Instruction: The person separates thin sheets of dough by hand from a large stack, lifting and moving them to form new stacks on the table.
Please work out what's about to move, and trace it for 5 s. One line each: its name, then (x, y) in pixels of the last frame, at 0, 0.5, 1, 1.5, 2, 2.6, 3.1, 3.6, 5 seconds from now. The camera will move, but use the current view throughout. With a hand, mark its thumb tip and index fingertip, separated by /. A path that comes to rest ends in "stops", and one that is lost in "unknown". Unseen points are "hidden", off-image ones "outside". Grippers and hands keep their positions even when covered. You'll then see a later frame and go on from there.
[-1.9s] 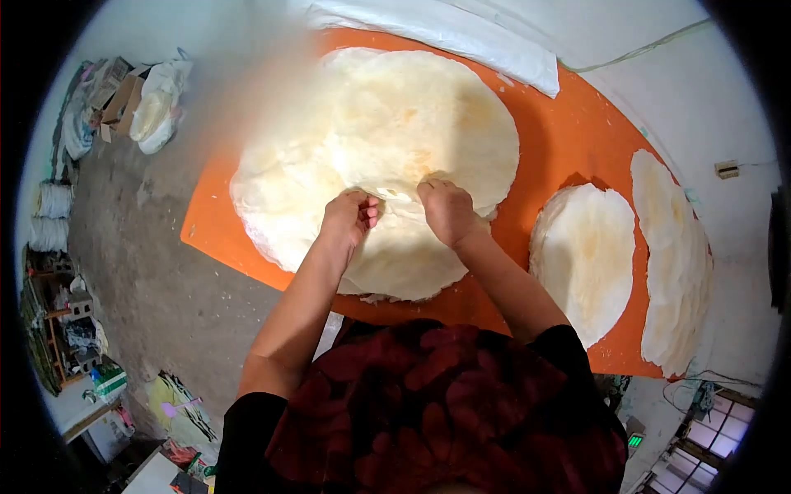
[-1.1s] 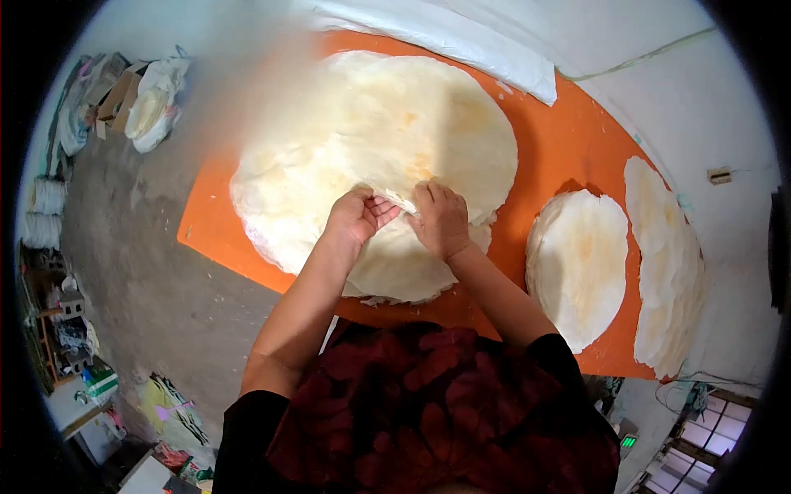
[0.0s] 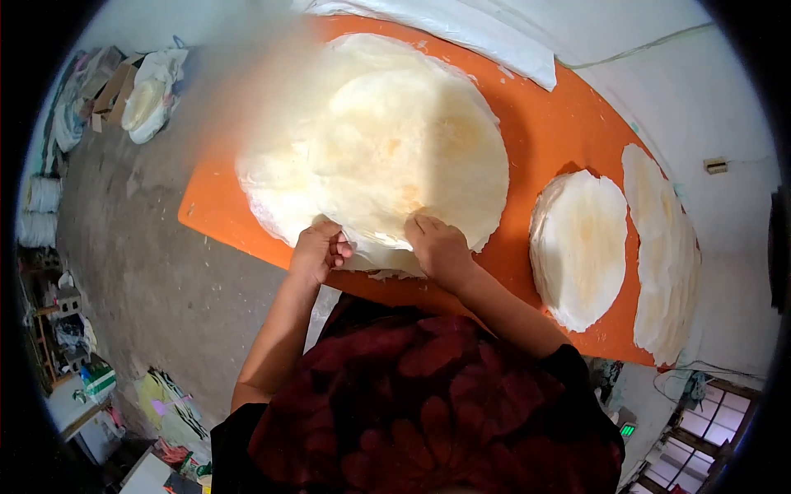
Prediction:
bunch of thin round dough sheets: (410, 156) (412, 165) (414, 171) (438, 38) (365, 88) (371, 86) (331, 116) (320, 139) (379, 162)
left hand: (337, 228)/(338, 232) (357, 240)/(354, 237) (355, 231)/(359, 226) (297, 164)/(300, 164) (302, 152)/(308, 150) (300, 160)/(312, 158) (257, 227)/(260, 231) (259, 213)/(264, 207) (288, 180)/(312, 175)
right hand: (420, 239)/(414, 224) (436, 248)/(425, 229) (423, 267)/(427, 243) (527, 25)/(536, 29) (345, 150)/(343, 147) (354, 130)/(356, 118) (325, 187)/(321, 185) (303, 220)/(302, 213) (463, 198)/(455, 192)

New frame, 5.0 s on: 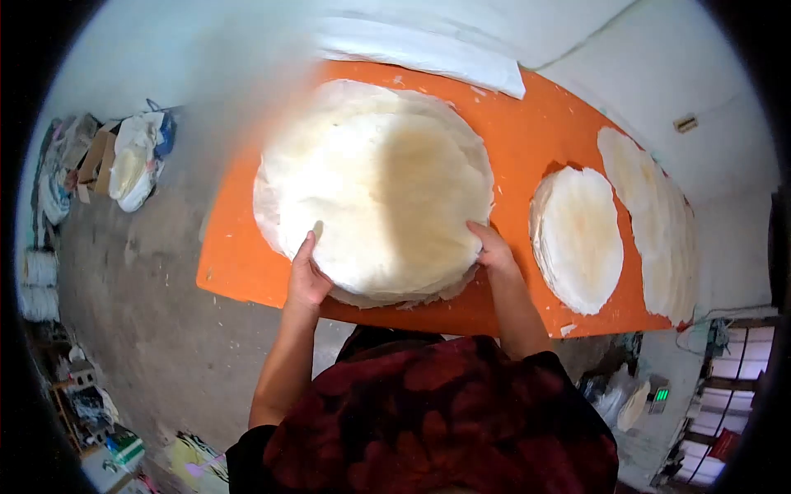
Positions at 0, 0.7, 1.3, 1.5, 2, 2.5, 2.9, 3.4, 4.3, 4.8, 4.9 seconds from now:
bunch of thin round dough sheets: (383, 200) (534, 208) (582, 243) (585, 245) (587, 237) stops
bunch of thin round dough sheets: hidden hidden hidden hidden hidden hidden hidden hidden (381, 162) (378, 161) (369, 199)
left hand: (309, 231)/(328, 223) (490, 205)/(479, 198) (557, 246)/(550, 251) (565, 249)/(557, 252) (612, 230)/(619, 214) (593, 226)/(599, 212) (594, 227)/(600, 212) (559, 249)/(554, 231) (323, 285)/(324, 290) stops
right hand: (466, 218)/(457, 214) (612, 216)/(607, 206) (616, 278)/(610, 275) (617, 281)/(610, 277) (601, 284)/(618, 271) (590, 282)/(602, 271) (590, 283)/(604, 271) (594, 281)/(605, 269) (378, 221)/(373, 210) (389, 217)/(380, 208) (384, 266)/(371, 250)

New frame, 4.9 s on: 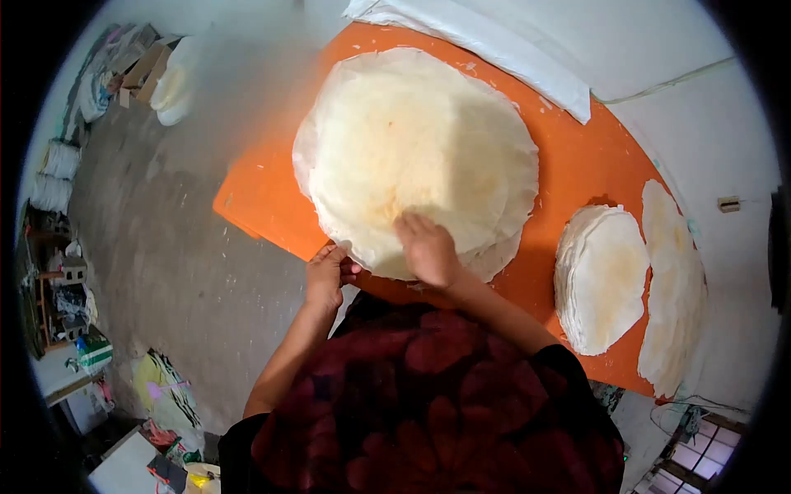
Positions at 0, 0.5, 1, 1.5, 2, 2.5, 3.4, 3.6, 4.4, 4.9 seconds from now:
bunch of thin round dough sheets: (414, 170) (414, 183) (467, 50) (416, 116) (404, 104) (402, 104) (473, 147) stops
left hand: (343, 247)/(345, 249) (344, 241)/(352, 236) (353, 233)/(367, 240) (347, 175)/(351, 173) (339, 162)/(338, 165) (349, 142)/(346, 146) (414, 222)/(417, 220) (420, 221)/(422, 216) (419, 205)/(425, 210) (421, 190)/(437, 205)
right hand: (409, 241)/(401, 221) (405, 267)/(404, 241) (526, 122)/(525, 113) (402, 165)/(398, 161) (385, 160)/(382, 150) (375, 160)/(381, 150) (471, 209)/(467, 197) (473, 211)/(469, 200) (471, 219)/(469, 202) (463, 212)/(466, 202)

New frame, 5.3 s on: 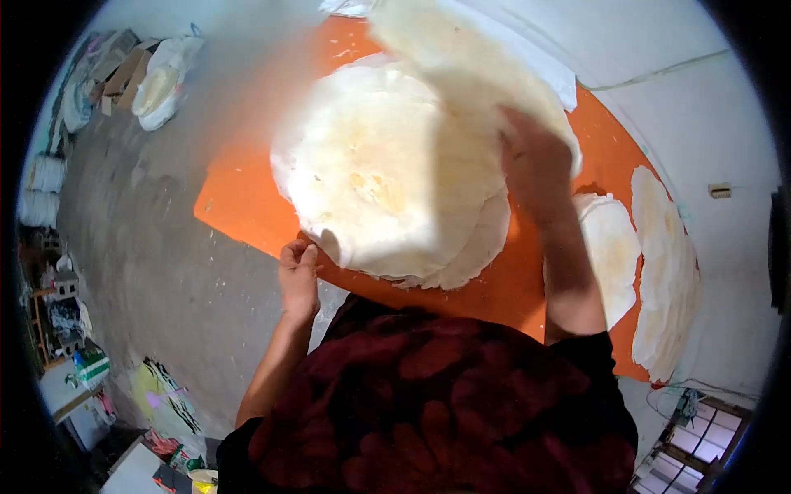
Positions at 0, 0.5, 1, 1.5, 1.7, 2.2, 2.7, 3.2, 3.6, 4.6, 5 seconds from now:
bunch of thin round dough sheets: (476, 77) (383, 173) (392, 163) (411, 90) (366, 130) (362, 134) (381, 88) (442, 121) (448, 124) (442, 157) (427, 185)
thin round pale dough sheet: hidden hidden hidden (421, 221) (421, 221) (421, 221) (421, 221) (421, 221) (421, 221) (406, 221) (408, 232)
left hand: (311, 247)/(308, 243) (313, 236)/(315, 238) (327, 214)/(345, 210) (304, 217)/(303, 213) (295, 208)/(292, 210) (297, 189)/(306, 188) (362, 207)/(370, 197) (367, 178)/(373, 174) (371, 163)/(375, 167) (341, 228)/(340, 233) (350, 227)/(361, 227)
right hand: (503, 132)/(501, 108) (389, 248)/(381, 235) (393, 223)/(407, 208) (417, 133)/(415, 132) (367, 196)/(363, 190) (354, 207)/(354, 186) (408, 83)/(417, 84) (440, 182)/(437, 178) (440, 187)/(439, 177) (438, 228)/(434, 217) (419, 258)/(418, 237)

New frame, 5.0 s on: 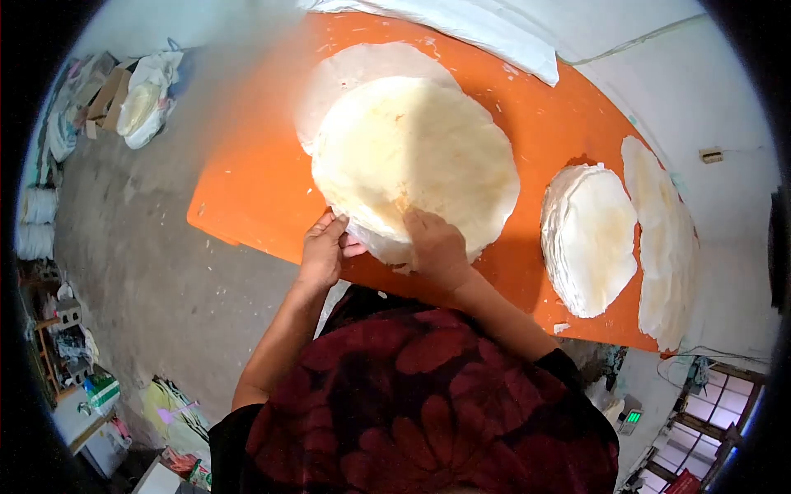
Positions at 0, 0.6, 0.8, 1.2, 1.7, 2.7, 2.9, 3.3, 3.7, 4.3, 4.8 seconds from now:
bunch of thin round dough sheets: (415, 165) (414, 148) (412, 141) (508, 27) (374, 127) (426, 56) (417, 109) (413, 172) (411, 173) (412, 175) (414, 186)
thin round pale dough sheet: (377, 105) (377, 105) (377, 105) (381, 113) (365, 130) hidden hidden hidden hidden hidden hidden
left hand: (343, 215)/(353, 214) (313, 183)/(330, 190) (318, 152)/(332, 164) (336, 159)/(337, 167) (327, 196)/(334, 200) (324, 175)/(364, 180) (283, 167)/(334, 153) (337, 193)/(346, 192) (328, 170)/(337, 179) (347, 189)/(348, 188) (343, 185)/(350, 176)
right hand: (415, 239)/(411, 218) (415, 215)/(416, 202) (430, 189)/(428, 180) (573, 7)/(573, 12) (359, 192)/(355, 182) (526, 31)/(520, 25) (513, 148)/(507, 142) (486, 233)/(489, 232) (502, 180)/(509, 186) (498, 203)/(505, 210) (513, 217)/(482, 208)

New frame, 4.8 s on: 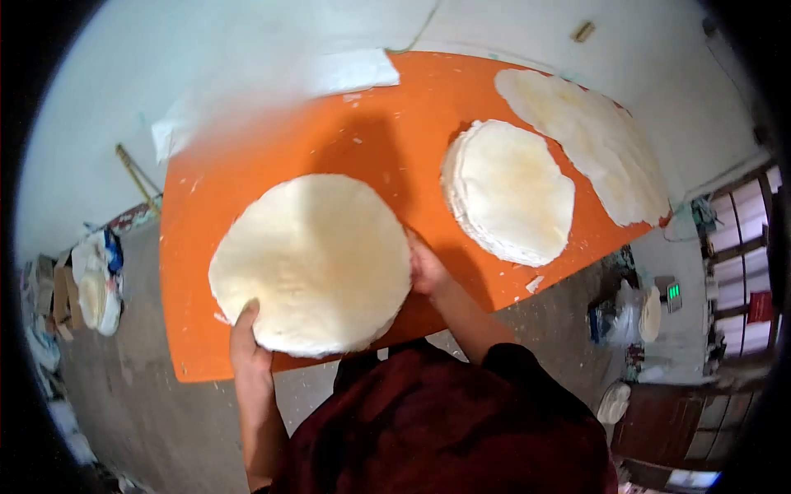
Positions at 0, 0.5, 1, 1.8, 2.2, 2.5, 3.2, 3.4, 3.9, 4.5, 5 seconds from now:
bunch of thin round dough sheets: (311, 263) (399, 217) (521, 199) (521, 197) (521, 197) (521, 197) (521, 196) (520, 196) (517, 195) (523, 191) (519, 187)
left hand: (254, 301)/(259, 289) (330, 263)/(329, 246) (489, 192)/(475, 195) (492, 165)/(499, 141) (489, 163)/(486, 142) (494, 163)/(492, 143) (479, 220)/(467, 218) (479, 220)/(466, 219) (469, 249)/(477, 266) (483, 232)/(490, 235) (480, 223)/(495, 224)
right hand: (409, 232)/(382, 240) (482, 186)/(476, 175) (564, 222)/(562, 220) (564, 202)/(579, 188) (557, 193)/(568, 182) (551, 194)/(561, 186) (568, 244)/(553, 244) (563, 249)/(545, 249) (564, 245)/(542, 245) (574, 236)/(554, 233) (577, 236)/(555, 225)

